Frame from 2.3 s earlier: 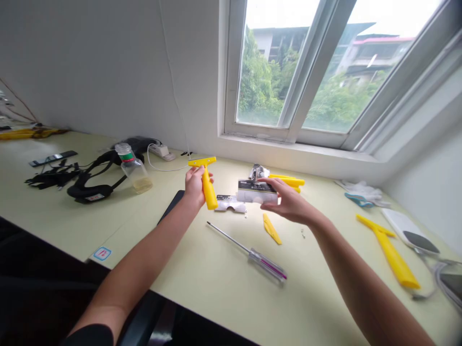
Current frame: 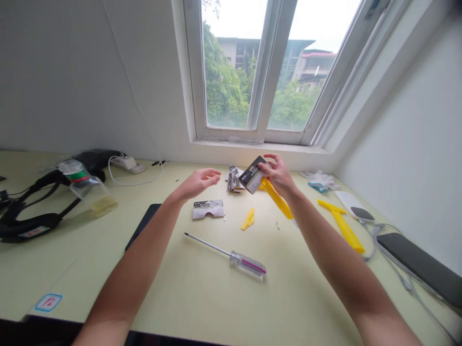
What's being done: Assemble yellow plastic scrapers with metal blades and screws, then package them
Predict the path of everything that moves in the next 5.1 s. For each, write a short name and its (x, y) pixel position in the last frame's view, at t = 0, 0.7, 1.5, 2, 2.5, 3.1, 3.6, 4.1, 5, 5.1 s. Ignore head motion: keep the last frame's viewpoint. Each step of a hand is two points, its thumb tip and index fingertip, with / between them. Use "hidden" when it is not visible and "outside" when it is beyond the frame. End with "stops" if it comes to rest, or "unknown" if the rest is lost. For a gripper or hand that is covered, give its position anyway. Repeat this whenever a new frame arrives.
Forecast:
yellow plastic scraper: (273, 195) (260, 199) stops
printed cardboard sleeve: (253, 174) (242, 191) stops
yellow plastic scraper: (343, 226) (343, 226) (258, 191) (236, 202) (237, 203) (241, 208) (245, 211) (235, 243) (224, 265) (225, 265)
metal blade strip: (290, 217) (290, 217) (290, 217) (290, 217) (290, 216) (279, 189) (270, 194) (257, 211) (239, 223) (239, 225)
left hand: (220, 179)/(221, 177) (206, 214)/(212, 198) (248, 191)/(254, 186) (244, 190)/(243, 195) (246, 192)/(244, 197) (255, 212)/(246, 213) (254, 211)/(247, 214) (253, 214)/(252, 214) (235, 224)/(237, 229) (236, 225)/(238, 229)
right hand: (257, 165)/(261, 159) (268, 182)/(264, 177) (260, 189)/(256, 185) (283, 213)/(287, 209) (281, 212)/(283, 210) (276, 189)/(274, 187) (264, 194)/(263, 193) (252, 212)/(248, 212) (239, 223)/(234, 225) (239, 225)/(235, 225)

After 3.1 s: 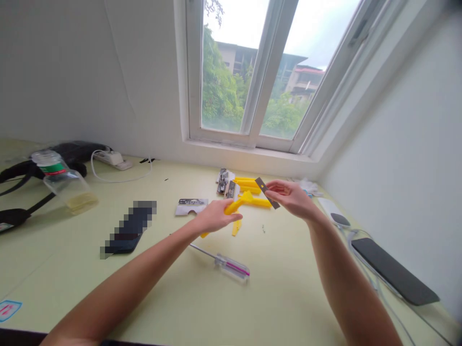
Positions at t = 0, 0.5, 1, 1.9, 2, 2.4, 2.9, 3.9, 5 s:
yellow plastic scraper: (230, 210) (233, 212) (220, 244) (209, 267) (210, 267) (208, 270) (204, 268) (207, 269) (210, 271)
metal blade strip: (267, 192) (258, 197) (244, 213) (227, 224) (227, 226) (226, 229) (222, 224) (224, 228) hidden
yellow plastic clamp plate: (237, 227) (237, 227) (237, 227) (237, 227) (237, 227) (237, 227) (237, 227) (252, 204) (228, 232)
left hand: (243, 214)/(235, 215) (243, 213)/(236, 216) (242, 215)/(241, 216) (223, 225)/(225, 231) (224, 226)/(226, 230) (224, 226)/(226, 230) (222, 222)/(218, 232) (224, 225)/(219, 235) (209, 219)/(223, 232)
right hand: (265, 192)/(263, 190) (253, 197)/(252, 196) (240, 213)/(237, 214) (227, 224)/(222, 226) (227, 226)/(223, 226) (226, 229)/(225, 230) (238, 212)/(232, 212) (253, 207)/(247, 197) (224, 225)/(220, 221)

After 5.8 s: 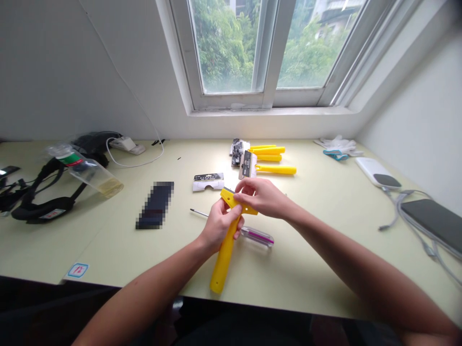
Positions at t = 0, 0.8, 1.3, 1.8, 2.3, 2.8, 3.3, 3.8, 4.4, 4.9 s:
yellow plastic scraper: (228, 239) (219, 224) (214, 215) (222, 233) (222, 234) (238, 202) (219, 207) (217, 216) (223, 223) (221, 222)
metal blade strip: (234, 193) (227, 183) (216, 176) (231, 186) (241, 190) (251, 193) (240, 185) (228, 176) stops
yellow plastic clamp plate: (239, 202) (226, 188) (215, 182) (234, 195) (240, 200) (247, 196) (229, 184) (227, 181) (231, 187) (228, 186)
small screw: (287, 196) (287, 196) (287, 196) (287, 196) (287, 196) (287, 196) (287, 196) (286, 195) (245, 187) (242, 186)
left hand: (246, 204)/(240, 203) (231, 190)/(227, 195) (222, 183)/(218, 185) (244, 200)/(239, 202) (245, 204)/(242, 210) (239, 212)/(250, 204) (230, 196)/(226, 180) (232, 193)/(231, 186) (240, 199)/(240, 189) (237, 197)/(237, 189)
right hand: (236, 195)/(238, 195) (247, 181)/(244, 183) (235, 195)/(234, 199) (235, 192)/(235, 196) (232, 196)/(233, 193) (238, 187)/(245, 190) (291, 188)/(287, 189) (291, 196)/(288, 196) (248, 190)/(244, 191) (243, 188)/(242, 190)

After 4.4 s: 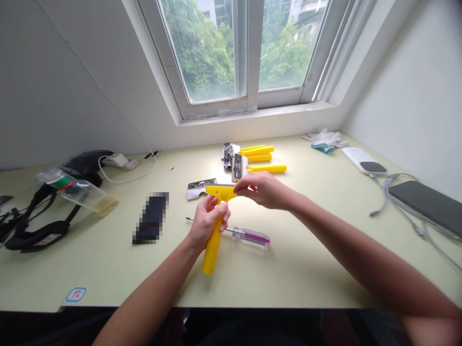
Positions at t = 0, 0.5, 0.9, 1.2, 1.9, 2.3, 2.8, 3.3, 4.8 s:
screwdriver with clear purple handle: (232, 232) (232, 232) (232, 232) (239, 228) (286, 158) (279, 162) (283, 157) (274, 161) (254, 168)
yellow plastic scraper: (216, 228) (214, 227) (208, 221) (199, 213) (209, 223) (210, 223) (209, 224) (210, 222) (209, 220)
metal blade strip: (221, 185) (218, 184) (209, 182) (196, 175) (211, 181) (212, 182) (212, 182) (211, 182) (203, 181)
yellow plastic clamp plate: (221, 191) (218, 191) (209, 187) (197, 181) (211, 187) (213, 188) (213, 187) (211, 187) (204, 187)
small screw: (235, 190) (232, 189) (218, 185) (206, 179) (221, 187) (223, 187) (224, 186) (222, 187) (213, 185)
left hand: (230, 202)/(230, 193) (227, 201)/(227, 193) (217, 195)/(212, 189) (205, 189)/(197, 186) (218, 196)/(213, 190) (219, 197)/(214, 191) (219, 197)/(214, 189) (219, 197)/(214, 191) (215, 195)/(209, 192)
right hand: (238, 192)/(235, 194) (233, 191)/(233, 193) (232, 198)/(229, 191) (263, 236)/(244, 225) (320, 130)/(320, 139) (305, 136)/(309, 145) (314, 128)/(313, 136) (298, 131)/(304, 144) (278, 160)/(273, 139)

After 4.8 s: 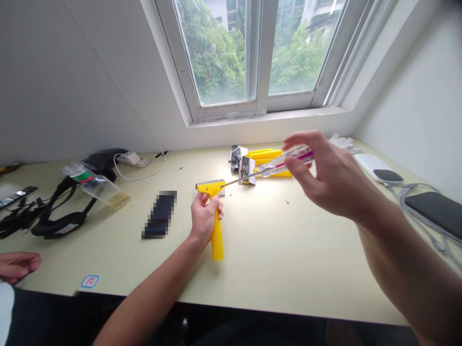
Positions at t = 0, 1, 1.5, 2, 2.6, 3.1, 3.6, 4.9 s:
screwdriver with clear purple handle: (263, 171) (257, 171) (257, 169) (259, 169) (257, 170) (258, 169) (241, 201) (235, 222)
yellow plastic scraper: (216, 220) (213, 219) (214, 218) (214, 219) (212, 216) (211, 216) (201, 203) (221, 222)
metal blade strip: (211, 182) (208, 183) (207, 182) (209, 182) (209, 181) (209, 180) (190, 170) (221, 180)
yellow plastic clamp plate: (212, 187) (209, 189) (208, 187) (210, 188) (209, 187) (209, 186) (193, 175) (221, 187)
left hand: (222, 196)/(217, 193) (221, 195)/(216, 193) (219, 194)/(213, 193) (220, 195)/(214, 193) (219, 193)/(213, 191) (218, 193)/(212, 190) (196, 183)/(187, 174) (230, 197)/(224, 188)
right hand: (287, 164)/(282, 144) (283, 167)/(280, 138) (280, 163)/(280, 141) (282, 157)/(283, 146) (275, 166)/(276, 152) (276, 167)/(275, 153) (254, 202)/(256, 197) (231, 190)/(233, 192)

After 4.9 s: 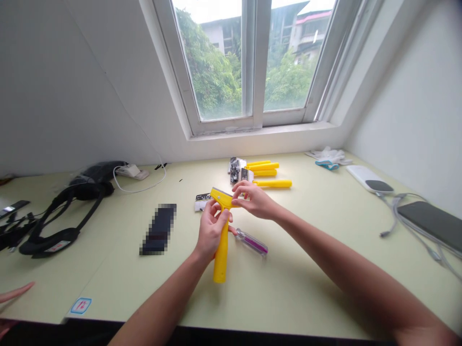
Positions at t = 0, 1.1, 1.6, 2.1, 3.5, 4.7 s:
screwdriver with clear purple handle: (237, 234) (237, 234) (237, 234) (237, 234) (237, 234) (284, 167)
yellow plastic scraper: (223, 235) (221, 223) (225, 231) (227, 234) (226, 235) (216, 221)
metal blade strip: (222, 192) (232, 192) (235, 193) hidden (238, 194) (220, 185)
yellow plastic clamp plate: (222, 199) (231, 197) (234, 198) (236, 199) (237, 200) (222, 190)
small screw: hidden hidden (284, 210) (242, 196) (240, 200) (229, 189)
left hand: (231, 209)/(225, 199) (232, 213)/(233, 199) (229, 210)/(229, 195) (231, 213)/(234, 198) (232, 214)/(233, 196) (216, 203)/(214, 189)
right hand: (232, 202)/(234, 203) (276, 201)/(274, 203) (284, 210)/(287, 214) (243, 198)/(240, 199) (237, 199)/(242, 198) (321, 148)/(327, 144)

